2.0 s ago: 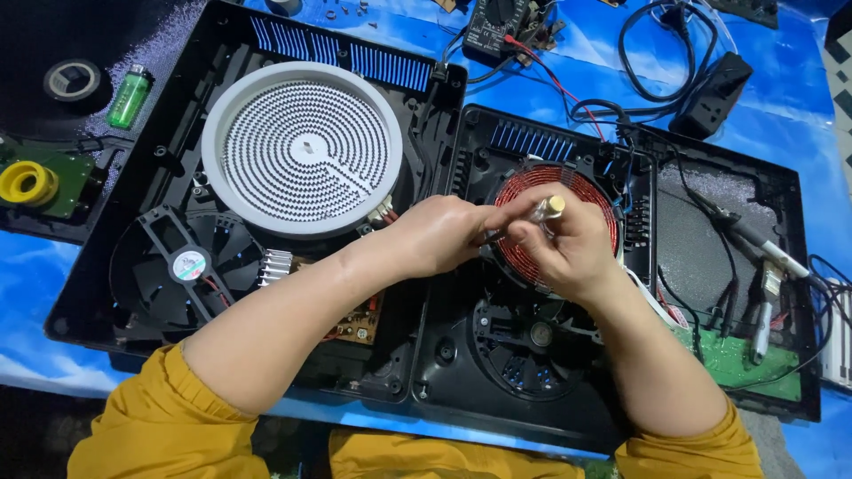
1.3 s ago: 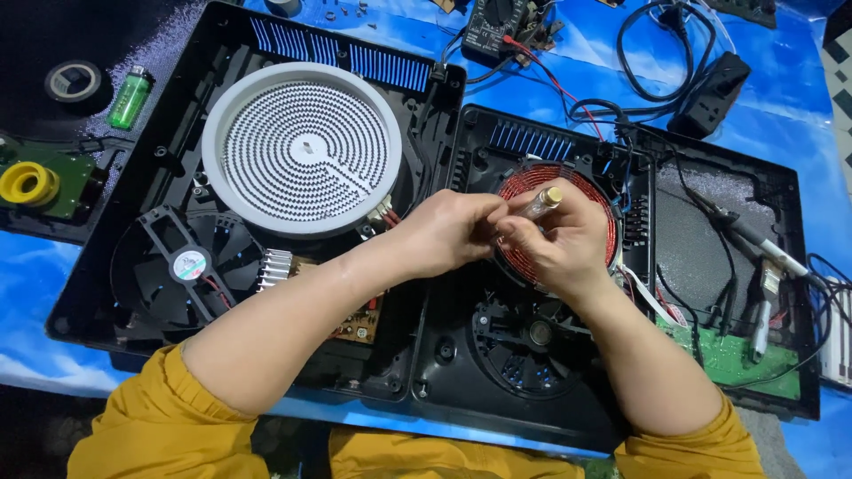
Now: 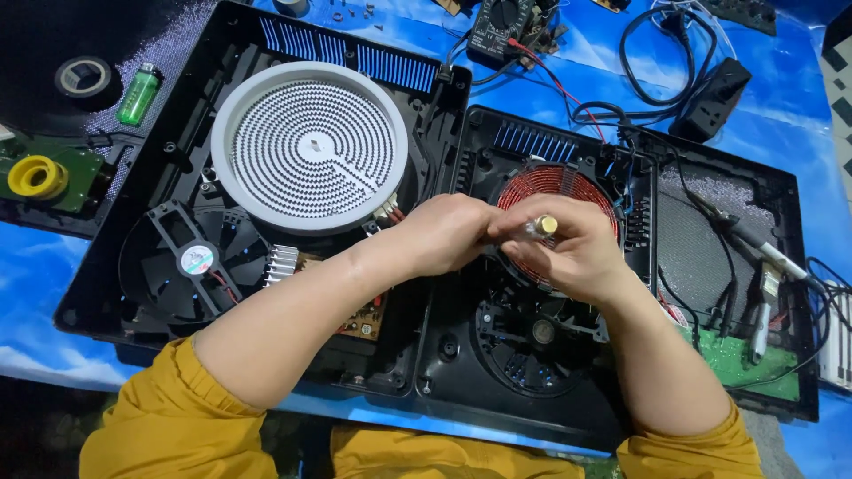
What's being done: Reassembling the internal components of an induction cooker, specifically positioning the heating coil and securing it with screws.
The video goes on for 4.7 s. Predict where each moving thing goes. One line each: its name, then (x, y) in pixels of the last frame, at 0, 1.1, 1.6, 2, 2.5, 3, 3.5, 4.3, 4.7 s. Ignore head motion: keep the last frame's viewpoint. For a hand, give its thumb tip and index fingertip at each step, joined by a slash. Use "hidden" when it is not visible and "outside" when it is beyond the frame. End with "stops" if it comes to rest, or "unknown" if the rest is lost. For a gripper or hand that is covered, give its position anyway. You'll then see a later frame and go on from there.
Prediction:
clear-handled screwdriver with gold cap: (530, 229) (546, 219) (546, 230) (548, 222) (547, 227) (551, 209) (549, 212) (556, 226) (544, 219)
left hand: (486, 249)/(488, 241) (487, 249)/(489, 241) (482, 248)/(496, 241) (480, 248)/(498, 241) (479, 248)/(498, 240) (488, 250)/(503, 239) (490, 248)/(502, 235) (527, 241)/(548, 193) (517, 233)/(557, 177)
right hand: (497, 239)/(495, 224) (502, 234)/(500, 222) (507, 241)/(507, 223) (504, 230)/(516, 212) (504, 229)/(512, 217) (519, 205)/(530, 202) (526, 217)/(532, 190) (511, 210)/(527, 212) (546, 220)/(538, 189)

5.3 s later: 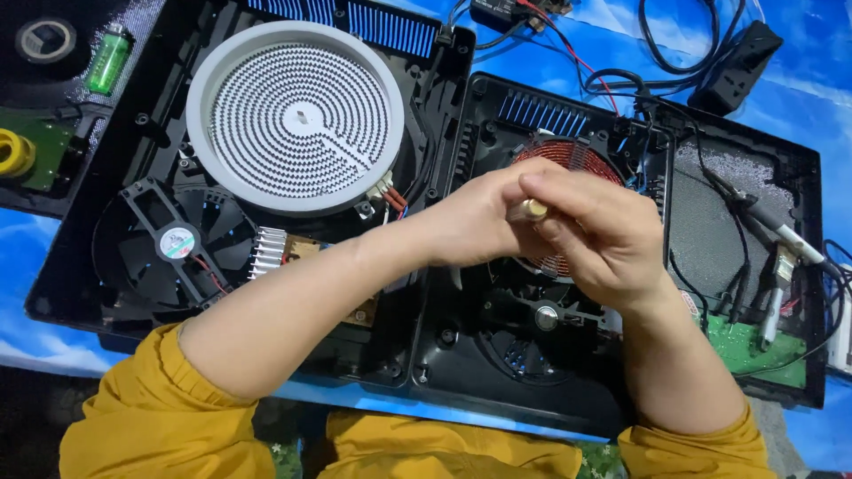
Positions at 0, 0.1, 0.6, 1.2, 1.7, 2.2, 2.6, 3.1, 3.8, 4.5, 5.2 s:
clear-handled screwdriver with gold cap: (528, 210) (529, 216) (538, 209) (554, 198) (564, 231) (567, 212) (566, 196) (586, 226) (542, 213) (544, 212) (545, 199)
left hand: (556, 246)/(583, 181) (558, 253)/(581, 202) (562, 232)/(570, 182) (544, 227)/(558, 190) (568, 273)/(552, 256) (575, 249)/(571, 211) (563, 246)/(569, 206) (583, 258)/(580, 247) (483, 223)/(487, 219) (511, 231)/(509, 231) (508, 229)/(514, 228)
right hand: (539, 221)/(529, 183) (541, 226)/(522, 194) (558, 213)/(560, 189) (551, 198)/(568, 175) (542, 234)/(539, 217) (533, 213)/(542, 190) (555, 210)/(547, 179) (563, 241)/(567, 200) (554, 213)/(552, 193) (548, 208)/(546, 190) (541, 208)/(540, 166)

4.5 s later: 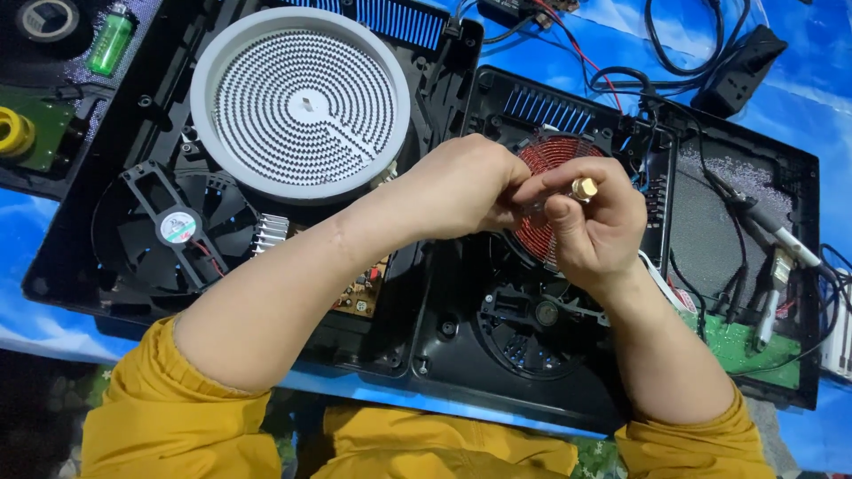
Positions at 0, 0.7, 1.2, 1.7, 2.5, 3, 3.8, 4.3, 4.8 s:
clear-handled screwdriver with gold cap: (551, 200) (552, 188) (558, 174) (567, 193) (560, 165) (555, 191) (554, 177) (553, 168) (566, 164)
left hand: (516, 220)/(514, 220) (513, 217)/(519, 217) (531, 213)/(563, 176) (579, 239)/(575, 228) (577, 210)/(577, 184) (581, 245)/(591, 221) (575, 253)/(598, 221) (570, 215)/(586, 173) (579, 214)/(587, 168)
right hand: (556, 195)/(553, 178) (548, 196)/(548, 154) (552, 157)/(573, 159) (565, 201)/(553, 168) (549, 179)/(557, 170) (563, 206)/(543, 184) (560, 215)/(563, 206) (537, 174)/(570, 175) (553, 171)/(554, 157)

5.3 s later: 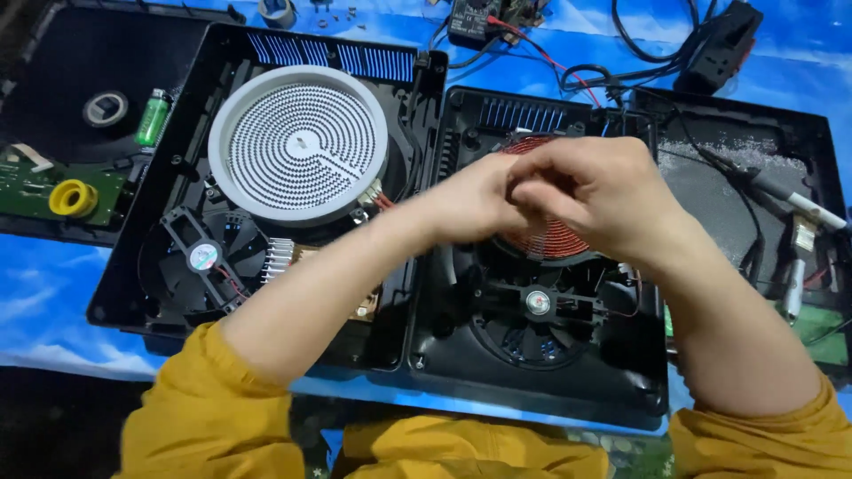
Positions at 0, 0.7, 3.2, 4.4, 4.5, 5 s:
clear-handled screwdriver with gold cap: (510, 162) (506, 173) hidden (783, 315) stops
left hand: (532, 225)/(550, 205) (520, 219)/(530, 179) (728, 256)/(739, 249) (654, 237)/(655, 236) (653, 238)/(653, 236) (658, 219)/(665, 222)
right hand: (522, 185)/(515, 171) (493, 190)/(486, 172) (585, 275)/(599, 261) (762, 289)/(758, 298) (766, 291)/(763, 299) (795, 303)/(786, 308)

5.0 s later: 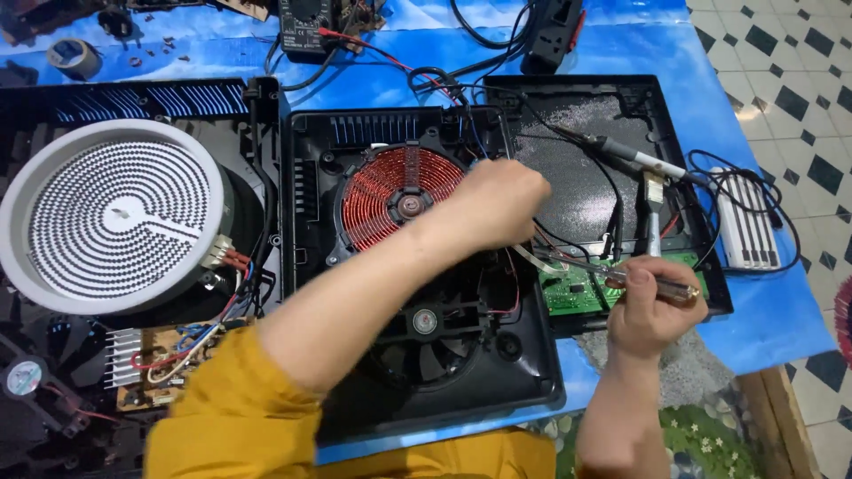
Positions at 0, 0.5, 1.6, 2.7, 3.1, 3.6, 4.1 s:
clear-handled screwdriver with gold cap: (631, 281) (616, 279) (597, 277) (584, 276) (566, 256) (543, 258) (547, 243)
left hand: (514, 213)/(522, 213) (487, 244)/(489, 247) (491, 244)/(486, 260) (488, 253)/(538, 209) (489, 252)/(537, 211) (491, 254)/(537, 217) (496, 257)/(528, 230)
right hand: (640, 265)/(637, 270) (626, 262)/(628, 269) (599, 256)/(603, 264) (571, 259)/(569, 264) (545, 237)/(551, 243) (514, 249)/(524, 255) (525, 228)/(534, 239)

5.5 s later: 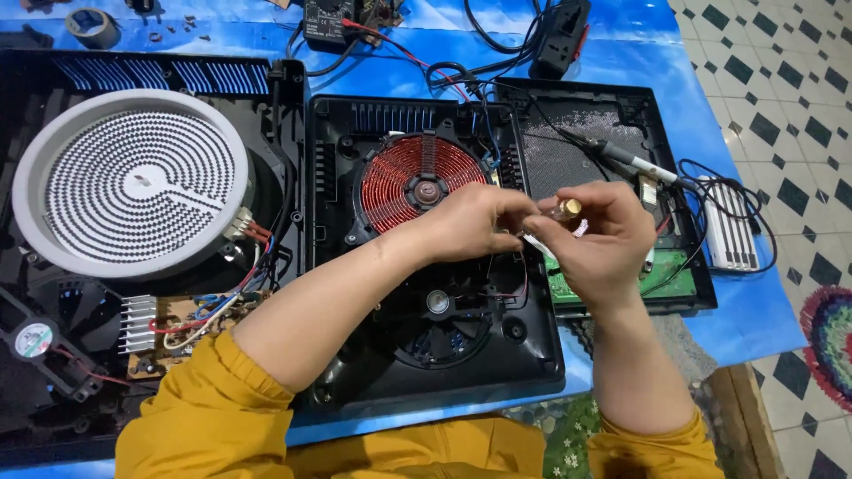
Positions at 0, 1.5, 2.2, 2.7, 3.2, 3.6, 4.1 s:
clear-handled screwdriver with gold cap: (555, 216) (565, 213) (565, 212) (568, 197) (565, 198) (562, 199) (576, 205)
left hand: (522, 245)/(534, 224) (570, 243)/(587, 226) (577, 237)/(586, 228) (577, 221)/(582, 218) (574, 232)/(601, 199) (590, 250)/(594, 226) (574, 246)/(577, 249)
right hand: (531, 215)/(564, 193) (536, 204)/(544, 189) (565, 217)/(569, 187) (542, 196)/(569, 175) (579, 180)/(595, 178) (560, 197)/(557, 175) (555, 203)/(567, 190)

